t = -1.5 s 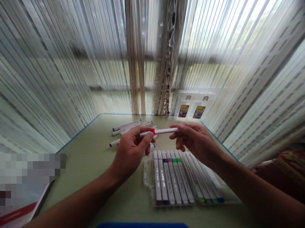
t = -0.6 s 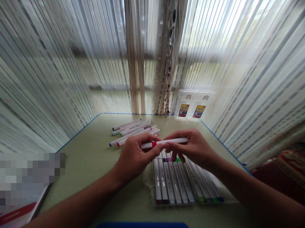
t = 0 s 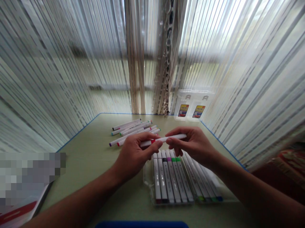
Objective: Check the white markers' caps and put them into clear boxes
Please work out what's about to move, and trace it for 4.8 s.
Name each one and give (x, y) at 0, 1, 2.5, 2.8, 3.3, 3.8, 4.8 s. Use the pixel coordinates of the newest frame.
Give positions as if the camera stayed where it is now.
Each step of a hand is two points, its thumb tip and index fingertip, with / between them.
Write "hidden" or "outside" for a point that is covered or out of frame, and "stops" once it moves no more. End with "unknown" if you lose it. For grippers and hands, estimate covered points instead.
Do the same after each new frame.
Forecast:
white marker with red band: (163, 140) (165, 129) (165, 130) (162, 132) (159, 137) (165, 144) (158, 134)
left hand: (164, 144)/(163, 142) (153, 131)/(156, 131) (155, 133)/(157, 133) (156, 135)/(157, 135) (159, 138)/(158, 137) (164, 148)/(167, 143) (153, 133)/(152, 135)
right hand: (166, 143)/(165, 139) (183, 119)/(175, 123) (182, 120)/(175, 124) (179, 123)/(172, 127) (171, 133)/(165, 134) (163, 148)/(164, 145) (174, 133)/(167, 131)

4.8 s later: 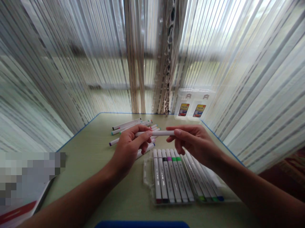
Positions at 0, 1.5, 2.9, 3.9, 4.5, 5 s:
white marker with red band: (158, 133) (164, 125) (159, 136) (161, 136) (162, 131) (167, 127)
left hand: (153, 133)/(153, 134) (149, 128)/(153, 126) (159, 136)/(158, 136) (159, 137)/(159, 137) (153, 132)/(155, 135) (151, 132)/(156, 128)
right hand: (174, 132)/(167, 130) (182, 118)/(176, 121) (170, 132)/(167, 135) (170, 133)/(166, 133) (180, 123)/(171, 126) (184, 119)/(176, 122)

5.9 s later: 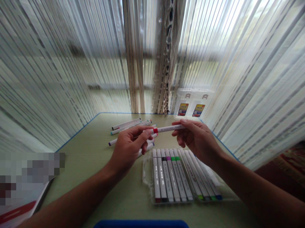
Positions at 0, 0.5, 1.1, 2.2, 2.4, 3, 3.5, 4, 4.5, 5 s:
white marker with red band: (164, 129) (161, 133) (163, 142) (155, 131) (155, 131) (150, 133) (151, 135) (154, 137) (153, 137) (166, 152)
left hand: (153, 131)/(155, 131) (155, 134)/(156, 134) (165, 146)/(163, 143) (149, 127)/(147, 134) (146, 125)/(147, 132) (145, 124)/(143, 126) (147, 124)/(149, 128) (148, 130)/(151, 134) (154, 130)/(155, 135) (169, 159)/(176, 145)
right hand: (180, 120)/(173, 125) (174, 126)/(168, 129) (162, 147)/(162, 144) (174, 128)/(166, 128) (175, 127)/(167, 127) (168, 137)/(163, 137) (164, 142)/(161, 152) (170, 148)/(157, 137) (159, 156)/(158, 153) (162, 152)/(160, 153)

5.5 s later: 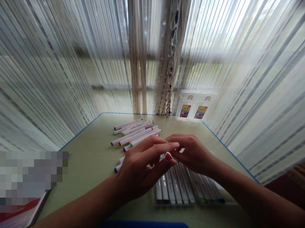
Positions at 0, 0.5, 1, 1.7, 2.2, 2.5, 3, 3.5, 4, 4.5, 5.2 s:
white marker with red band: (168, 155) (163, 137) (169, 133) (167, 154) (167, 160) (168, 160) (165, 142) (162, 135) (180, 142) (212, 158) (223, 175)
left hand: (173, 163)/(181, 147) (157, 138)/(159, 133) (160, 140)/(160, 139) (165, 153)/(168, 152) (165, 153)/(168, 151) (164, 152)/(167, 150) (159, 146)/(160, 144) (156, 133)/(156, 132) (170, 133)/(168, 119) (211, 180)/(210, 164) (231, 204)/(227, 186)
right hand: (165, 150)/(162, 152) (167, 143)/(164, 140) (175, 133)/(177, 131) (167, 162)/(165, 155) (166, 167)/(164, 160) (166, 166)/(165, 160) (170, 147)/(173, 142) (172, 139)/(176, 141) (174, 139)/(167, 126) (202, 137)/(196, 126) (207, 157)/(200, 146)

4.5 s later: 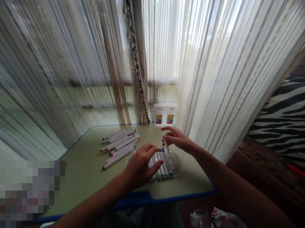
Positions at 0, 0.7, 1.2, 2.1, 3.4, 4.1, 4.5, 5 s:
white marker with red band: (167, 149) (175, 159) (172, 157) (171, 158) (170, 163) stops
left hand: (161, 161)/(163, 153) (176, 175)/(176, 166) (177, 175)/(177, 168) (176, 173)/(177, 172) (149, 142)/(149, 144) (120, 136)/(119, 132) (119, 137)/(118, 134) (120, 133)/(118, 130)
right hand: (162, 137)/(161, 130) (168, 151)/(166, 144) (168, 153)/(165, 148) (169, 154)/(165, 149) (160, 136)/(160, 137) (150, 130)/(150, 133) stops

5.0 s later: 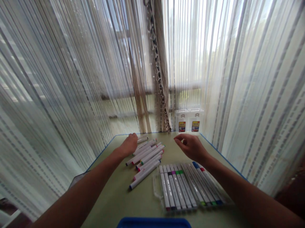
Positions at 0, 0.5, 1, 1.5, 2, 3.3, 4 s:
white marker with pale pink band: (138, 142) (165, 145) (161, 142) (167, 139) (171, 140) (171, 141) (173, 142)
left hand: (142, 141)/(141, 138) (172, 145)/(172, 145) (166, 144)/(165, 144) (162, 144)/(164, 138) (164, 148)/(167, 139) (164, 145)/(168, 144) (167, 151)/(169, 144)
right hand: (176, 139)/(175, 142) (169, 142)/(165, 145) (166, 150)/(164, 149) (178, 133)/(178, 136) (180, 133)/(179, 135) stops

